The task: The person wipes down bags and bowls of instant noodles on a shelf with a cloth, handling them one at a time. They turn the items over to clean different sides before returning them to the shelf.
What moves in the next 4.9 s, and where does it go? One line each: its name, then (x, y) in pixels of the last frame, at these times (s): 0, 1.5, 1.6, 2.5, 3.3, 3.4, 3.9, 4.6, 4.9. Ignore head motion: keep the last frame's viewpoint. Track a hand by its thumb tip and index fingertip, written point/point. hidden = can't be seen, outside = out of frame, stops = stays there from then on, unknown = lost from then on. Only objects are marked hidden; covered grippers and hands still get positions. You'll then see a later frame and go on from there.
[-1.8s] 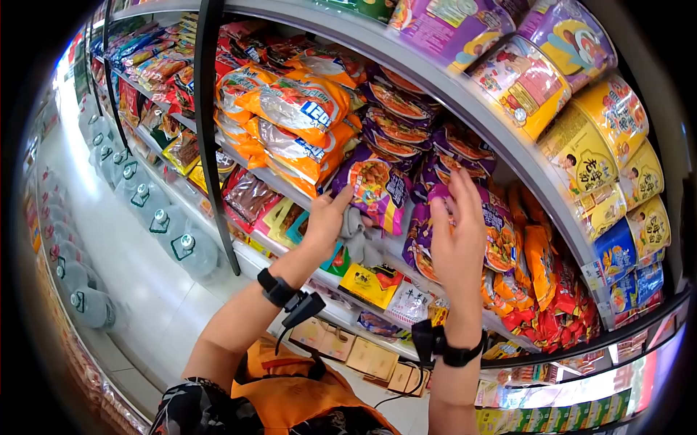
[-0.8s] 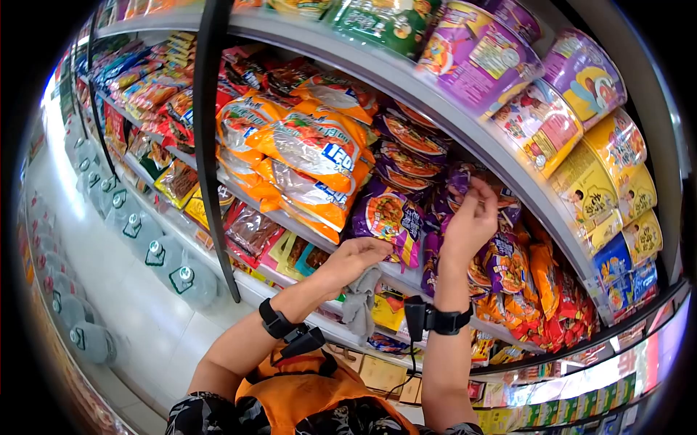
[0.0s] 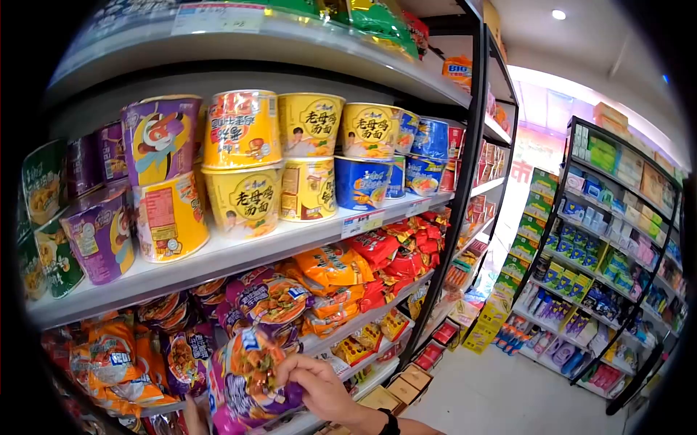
purple BIG instant noodle bag: (251, 381) (314, 378) (310, 380) (261, 391) (244, 399) stops
left hand: (189, 393)/(197, 390) (266, 394)/(276, 386) (262, 395)/(273, 387) (247, 414)/(241, 399) (213, 403)/(225, 399) (211, 402)/(223, 397) (215, 400)/(224, 395) (212, 403)/(218, 397) (213, 410)/(213, 396)
right hand: (288, 372)/(281, 378) (357, 353)/(345, 333) (354, 352)/(341, 332) (320, 370)/(311, 375) (295, 382)/(298, 397) (295, 386)/(294, 396) (295, 391)/(290, 394) (296, 389)/(293, 389) (279, 425)/(267, 398)

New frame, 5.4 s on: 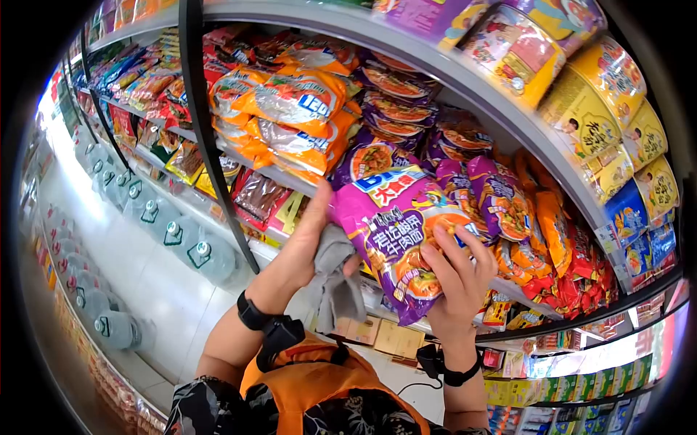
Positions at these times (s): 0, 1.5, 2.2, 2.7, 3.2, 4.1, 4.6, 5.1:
grey cleaning cloth: (338, 277) (367, 223) (618, 342) (635, 330) (620, 322) (563, 392) outside outside
left hand: (329, 186)/(373, 215) (384, 182)/(402, 186) (643, 311)/(640, 299) (653, 311)/(653, 301) (633, 304)/(627, 293) (587, 373)/(587, 368) outside outside
right hand: (438, 270)/(427, 244) (471, 129)/(474, 125) (616, 362)/(620, 348) unknown

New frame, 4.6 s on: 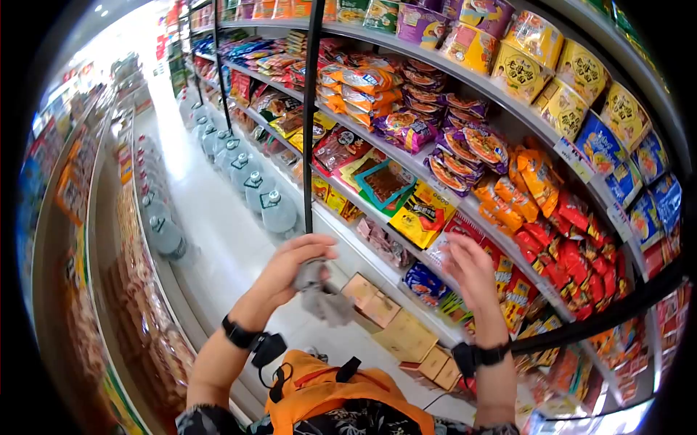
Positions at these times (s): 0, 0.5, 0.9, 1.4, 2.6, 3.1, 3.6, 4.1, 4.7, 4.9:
grey cleaning cloth: (321, 294) (237, 258) (292, 180) (333, 116) (315, 144) (318, 145) (323, 146) (318, 141) (321, 151) (319, 150)
purple instant noodle bag: (407, 129) (407, 129) (404, 128) (380, 120) (354, 128) (361, 130) (367, 133) (363, 150) (353, 156) (353, 157)
left hand: (323, 246)/(332, 243) (230, 220)/(236, 218) (295, 156)/(301, 156) (346, 127)/(351, 98) (332, 114)/(337, 128) (339, 116)/(342, 132) (342, 123)/(346, 136) (340, 125)/(347, 127) (344, 131)/(346, 140) (341, 129)/(343, 142)
right hand: (457, 245)/(450, 238) (405, 146)/(421, 149) (409, 135)/(424, 139) (389, 115)/(393, 110) (376, 132)/(375, 137) (378, 129)/(375, 133) (368, 139)/(382, 141) (369, 141)/(381, 139) (377, 139)/(375, 141) (383, 140)/(382, 141)

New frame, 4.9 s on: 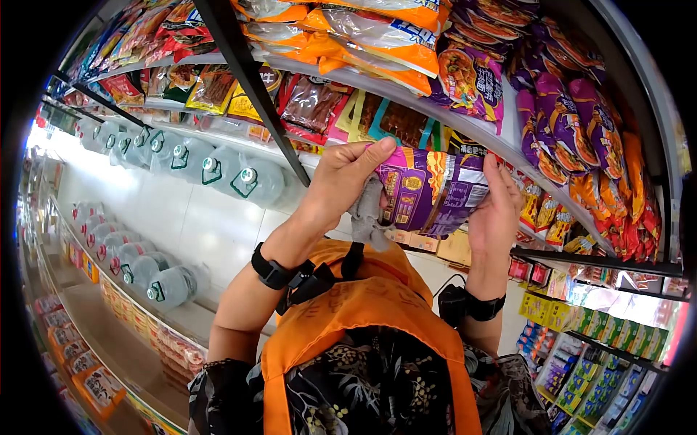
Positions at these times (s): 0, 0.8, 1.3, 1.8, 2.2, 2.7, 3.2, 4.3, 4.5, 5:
grey cleaning cloth: (368, 215) (347, 240) (391, 224) (412, 242) (394, 211) (396, 206) (399, 208) (367, 235) (360, 230) (368, 213)
purple instant noodle bag: (431, 190) (411, 223) (440, 165) (483, 151) (495, 121) (481, 112) (478, 121) (417, 230) (412, 221) (435, 180)
left hand: (391, 144)/(401, 165) (412, 202)/(387, 210) (403, 155)/(415, 175) (430, 173)/(446, 184) (414, 149)/(416, 152) (416, 147)/(418, 151) (419, 153)/(421, 155) (421, 202)/(419, 191) (421, 185)/(421, 183) (392, 158)/(404, 142)
right hand: (494, 160)/(483, 150) (430, 157)/(429, 160) (491, 181)/(488, 163) (522, 184)/(514, 160) (538, 139)/(538, 120) (524, 112)/(518, 100) (518, 115)/(506, 110) (439, 187)/(442, 159) (448, 173)/(447, 173) (500, 154)/(490, 150)

